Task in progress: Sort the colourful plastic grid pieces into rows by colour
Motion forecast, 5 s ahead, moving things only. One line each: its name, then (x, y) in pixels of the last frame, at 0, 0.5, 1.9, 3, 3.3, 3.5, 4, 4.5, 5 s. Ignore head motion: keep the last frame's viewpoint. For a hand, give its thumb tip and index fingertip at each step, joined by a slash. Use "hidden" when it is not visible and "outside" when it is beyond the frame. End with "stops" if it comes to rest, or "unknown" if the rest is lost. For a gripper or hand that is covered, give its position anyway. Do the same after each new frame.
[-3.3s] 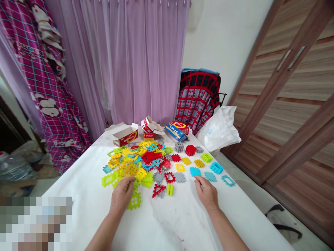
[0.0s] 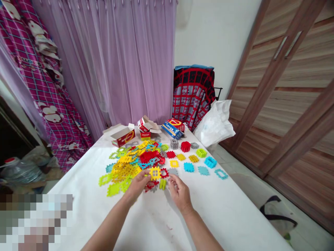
yellow window grid piece: (155, 174) (160, 179) (174, 163) stops
left hand: (152, 174)/(151, 175) (158, 177)/(157, 179) (145, 179)/(147, 173) stops
right hand: (170, 181)/(168, 175) (165, 185)/(167, 174) (177, 164)/(179, 162) (178, 166)/(174, 165) (178, 166)/(174, 165) (181, 165)/(177, 163) (180, 166)/(176, 165) (180, 166)/(176, 165) (185, 162)/(181, 160)

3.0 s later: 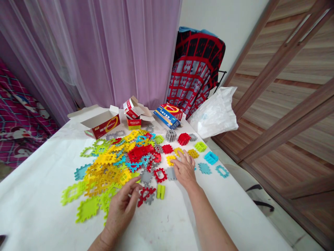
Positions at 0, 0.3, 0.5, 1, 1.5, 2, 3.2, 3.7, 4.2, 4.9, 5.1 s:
yellow window grid piece: hidden hidden hidden hidden hidden hidden hidden (102, 162) (117, 185) (124, 182) (129, 182)
left hand: (138, 190)/(139, 179) (137, 190)/(139, 179) (137, 190)/(139, 179) (138, 189)/(140, 179) (137, 189)/(139, 179) (137, 189)/(140, 179) (89, 177)/(91, 169) (88, 177)/(92, 168) (111, 177)/(117, 174) (121, 185)/(121, 179) (126, 187)/(124, 182)
right hand: (176, 164)/(171, 163) (177, 164)/(172, 162) (180, 163)/(175, 160) (179, 164)/(174, 162) (179, 164)/(174, 163) (185, 160)/(180, 157) (146, 165)/(141, 164) (109, 162)/(110, 162) (132, 185)/(118, 185) (140, 187)/(138, 176) (139, 182)/(138, 174)

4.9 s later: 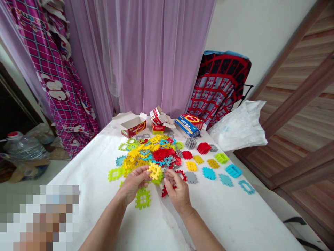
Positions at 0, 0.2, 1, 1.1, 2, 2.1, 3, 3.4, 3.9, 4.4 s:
yellow window grid piece: (154, 171) (158, 171) (160, 172) (159, 171) (193, 165) stops
left hand: (153, 172)/(150, 169) (157, 174)/(153, 172) (157, 171)/(153, 174) (157, 171)/(153, 174) (150, 165)/(148, 167) (151, 165)/(148, 167) (151, 165)/(147, 166) (151, 166)/(147, 166) (149, 166)/(144, 165) (132, 161)/(130, 161)
right hand: (166, 179)/(164, 169) (164, 174)/(163, 169) (163, 180)/(167, 170) (163, 180)/(167, 169) (194, 168)/(199, 168) (193, 168)/(198, 168) (192, 169)/(197, 168) (193, 168)/(197, 168) (200, 171)/(197, 167) (198, 173)/(194, 171)

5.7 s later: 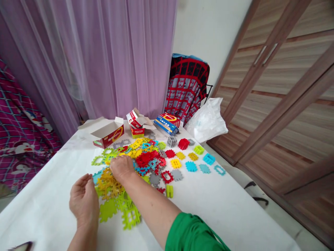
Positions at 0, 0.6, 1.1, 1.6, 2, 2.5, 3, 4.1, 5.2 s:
solid yellow square piece: (110, 163) (119, 177) (126, 188) (183, 173) (190, 178) stops
solid yellow square piece: hidden hidden hidden hidden hidden hidden hidden (120, 157) (170, 179)
left hand: (92, 177)/(89, 174) (115, 175)/(115, 174) (126, 180)/(123, 174) (116, 176)/(115, 173) (117, 177)/(115, 174) (118, 177)/(115, 174) (88, 180)/(88, 179) (97, 177)/(96, 174) (146, 182)/(144, 185)
right hand: (113, 165)/(113, 166) (124, 183)/(120, 184) (128, 194)/(123, 180) (183, 179)/(184, 171) (191, 182)/(192, 176) (193, 185)/(193, 181) (191, 177)/(191, 179) (122, 155)/(119, 156) (176, 187)/(177, 177)

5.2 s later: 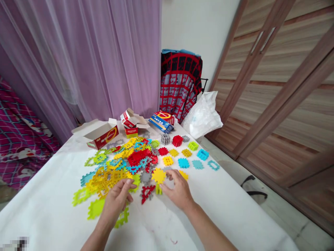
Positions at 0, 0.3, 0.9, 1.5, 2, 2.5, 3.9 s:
solid yellow square piece: (159, 176) (183, 174) stops
left hand: (131, 180)/(133, 183) (114, 176)/(116, 177) (100, 176)/(104, 177) (100, 176)/(104, 177) (101, 176)/(105, 176) (102, 176)/(105, 176) (105, 180)/(106, 178)
right hand: (164, 183)/(166, 174) (187, 179)/(189, 173) (186, 183)/(188, 176) (186, 183)/(188, 176) (185, 183)/(188, 176) (185, 182)/(188, 175) (198, 171)/(196, 172)

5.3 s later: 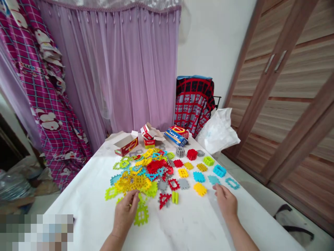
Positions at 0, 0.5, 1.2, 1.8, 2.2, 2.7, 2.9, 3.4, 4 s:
solid yellow square piece: hidden hidden hidden hidden (140, 162) (142, 172) (153, 190) (158, 203) (203, 186)
left hand: (137, 195)/(139, 194) (136, 194)/(137, 195) (131, 202)/(132, 203) (130, 181)/(129, 180) (143, 163)/(136, 162) (141, 176)/(138, 167) (148, 197)/(150, 185) (153, 208)/(155, 193) (134, 193)/(132, 181)
right hand: (216, 184)/(213, 187) (215, 184)/(212, 188) (224, 194)/(217, 196) (219, 196)/(213, 199) (216, 195)/(213, 200) (217, 194)/(213, 200) (204, 198)/(201, 202) (162, 211)/(159, 200) (207, 193)/(209, 188)

